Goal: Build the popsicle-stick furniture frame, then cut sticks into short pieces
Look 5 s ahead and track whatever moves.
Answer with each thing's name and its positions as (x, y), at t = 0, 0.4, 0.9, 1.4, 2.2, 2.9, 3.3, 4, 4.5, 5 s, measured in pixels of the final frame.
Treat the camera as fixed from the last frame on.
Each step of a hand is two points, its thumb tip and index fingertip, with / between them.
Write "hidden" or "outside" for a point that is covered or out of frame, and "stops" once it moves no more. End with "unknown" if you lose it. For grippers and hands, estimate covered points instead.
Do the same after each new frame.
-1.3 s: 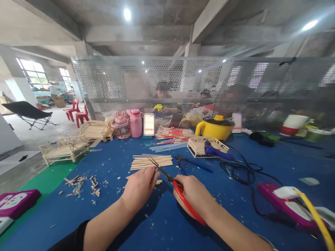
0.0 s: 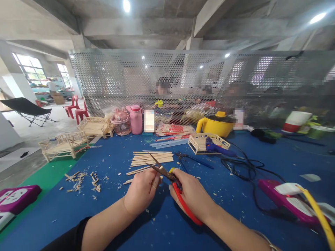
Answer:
red and yellow handled scissors: (175, 181) (173, 185) (194, 165) (224, 186) (205, 178) stops
blue-handled cutting pliers: (187, 158) (187, 158) (187, 158) (187, 158) (181, 159) (162, 153) (179, 162) (171, 176) (170, 179) (169, 182)
short wooden stick piece: (160, 169) (156, 167) (151, 161) (157, 166) (155, 165) (169, 181) (153, 163) (157, 167) (159, 170) (159, 169)
left hand: (158, 173)/(160, 182) (155, 172)/(156, 180) (152, 161)/(155, 170) (158, 168)/(161, 174) (156, 166)/(159, 174) (171, 180)/(172, 192) (156, 165)/(160, 171) (159, 169)/(161, 179) (160, 172)/(158, 185) (160, 172)/(167, 171)
right hand: (175, 185)/(173, 183) (177, 189)/(178, 191) (187, 169)/(192, 174) (234, 196)/(245, 197) (189, 166)/(192, 171) (174, 182)/(159, 160) (183, 172)/(174, 153) (185, 188)/(172, 163) (181, 186)/(168, 169) (179, 189)/(170, 187)

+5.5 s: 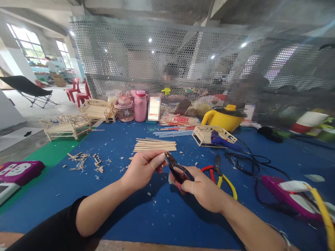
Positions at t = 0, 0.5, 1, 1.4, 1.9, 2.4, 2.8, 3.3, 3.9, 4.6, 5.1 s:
blue-handled cutting pliers: (177, 169) (188, 160) (191, 158) (186, 163) (185, 161) (190, 155) (189, 155) (188, 155) (188, 155) (187, 155) (186, 157)
short wooden stick piece: (165, 154) (157, 160) (162, 165) (162, 165) hidden hidden hidden hidden hidden hidden hidden
left hand: (164, 153)/(168, 160) (157, 152)/(156, 160) (161, 171)/(162, 165) (156, 158)/(157, 157) (175, 152)/(171, 147) (161, 170)/(159, 171) (161, 167)/(160, 171) (161, 164)/(158, 167) (153, 156)/(153, 158) (155, 168)/(153, 166) (162, 181)/(157, 162)
right hand: (182, 184)/(173, 183) (204, 169)/(195, 147) (204, 169)/(196, 148) (203, 173)/(191, 149) (204, 173)/(193, 144) (203, 169)/(198, 139) (201, 169)/(197, 139) (201, 170)/(197, 140) (200, 170)/(196, 140) (200, 170)/(195, 141) (199, 171)/(193, 142)

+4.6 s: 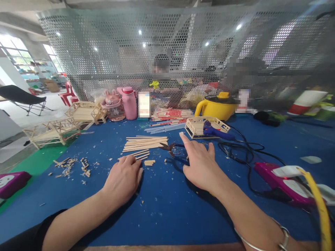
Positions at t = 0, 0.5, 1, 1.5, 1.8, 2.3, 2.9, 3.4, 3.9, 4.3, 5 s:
blue-handled cutting pliers: (174, 150) (174, 152) (174, 150) (177, 146) (177, 146) (176, 147) (182, 153) (186, 152) stops
left hand: (142, 167)/(142, 164) (149, 179)/(146, 160) (143, 160)/(144, 157) (157, 162)/(153, 160) (155, 155)/(155, 155) (152, 159)/(151, 160) (145, 169)/(145, 168) (143, 166)/(142, 170) (143, 165)/(144, 169) (145, 165)/(144, 171) (144, 166)/(144, 166)
right hand: (188, 164)/(182, 134) (187, 165)/(180, 136) (188, 163)/(181, 135) (189, 159)/(184, 132) (189, 159)/(184, 131) (189, 161)/(183, 132) (180, 160)/(188, 144) (153, 157)/(150, 161) (157, 161)/(152, 160) (155, 165)/(156, 168) (156, 165)/(160, 167)

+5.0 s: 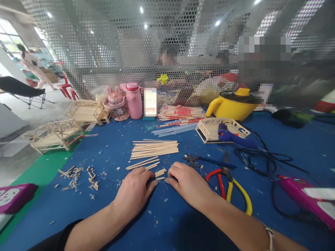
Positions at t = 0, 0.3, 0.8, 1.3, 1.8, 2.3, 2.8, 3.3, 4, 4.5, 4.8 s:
left hand: (154, 181)/(154, 180) (156, 178)/(155, 181) (156, 175)/(157, 175) (158, 177)/(160, 180) (157, 177)/(157, 183) (159, 179)/(157, 176) (162, 176)/(157, 177) (156, 178)/(158, 180) (159, 174)/(161, 178) (170, 174)/(169, 180) (167, 174)/(170, 180)
right hand: (167, 179)/(172, 182) (166, 175)/(168, 180) (165, 174)/(165, 174) (164, 174)/(160, 172) (165, 177)/(161, 170) (166, 177)/(166, 172) (167, 177)/(165, 174) (168, 179)/(166, 177) (165, 178)/(162, 167) (167, 168)/(162, 167) (166, 169)/(164, 169)

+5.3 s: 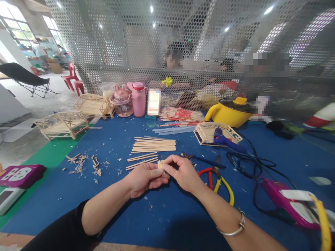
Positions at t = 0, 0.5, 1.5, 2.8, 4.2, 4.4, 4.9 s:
blue-handled cutting pliers: (195, 158) (195, 158) (195, 158) (187, 164) (187, 169) (185, 171) (177, 174)
left hand: (166, 169)/(167, 173) (165, 169)/(165, 171) (167, 170)/(166, 178) (164, 165)/(163, 171) (163, 171)/(162, 176) (161, 170)/(160, 161) (161, 163)/(161, 174)
right hand: (164, 164)/(163, 166) (164, 166)/(159, 164) (164, 165)/(159, 163) (194, 172)/(188, 154) (198, 183)/(182, 174) (195, 184)/(179, 173) (188, 190)/(166, 167)

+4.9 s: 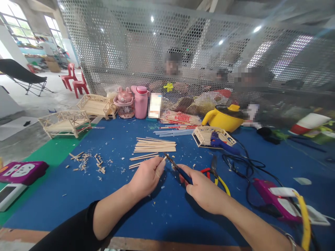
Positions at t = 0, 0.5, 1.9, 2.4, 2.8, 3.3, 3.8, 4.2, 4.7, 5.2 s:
blue-handled cutting pliers: (180, 172) (183, 175) (177, 174) (176, 157) (182, 152) (192, 156) (195, 154) stops
bunch of short wooden stick pieces: hidden hidden hidden (160, 168) (160, 168) (160, 168) (163, 165) (169, 167) (162, 170) (161, 176)
left hand: (165, 161)/(165, 171) (166, 164)/(165, 175) (165, 161)/(161, 175) (159, 157)/(157, 169) (160, 171)/(154, 171) (158, 159)/(154, 162) (151, 153)/(158, 157) (154, 160)/(154, 155) (151, 154)/(154, 156) (164, 171)/(163, 165)
right hand: (189, 186)/(169, 166) (189, 185)/(172, 172) (185, 183)/(169, 166) (187, 170)/(180, 153) (190, 164)/(184, 144) (186, 160)/(191, 149) (167, 163)/(163, 164) (172, 164)/(169, 165) (166, 166)/(166, 169) (166, 173)/(164, 178)

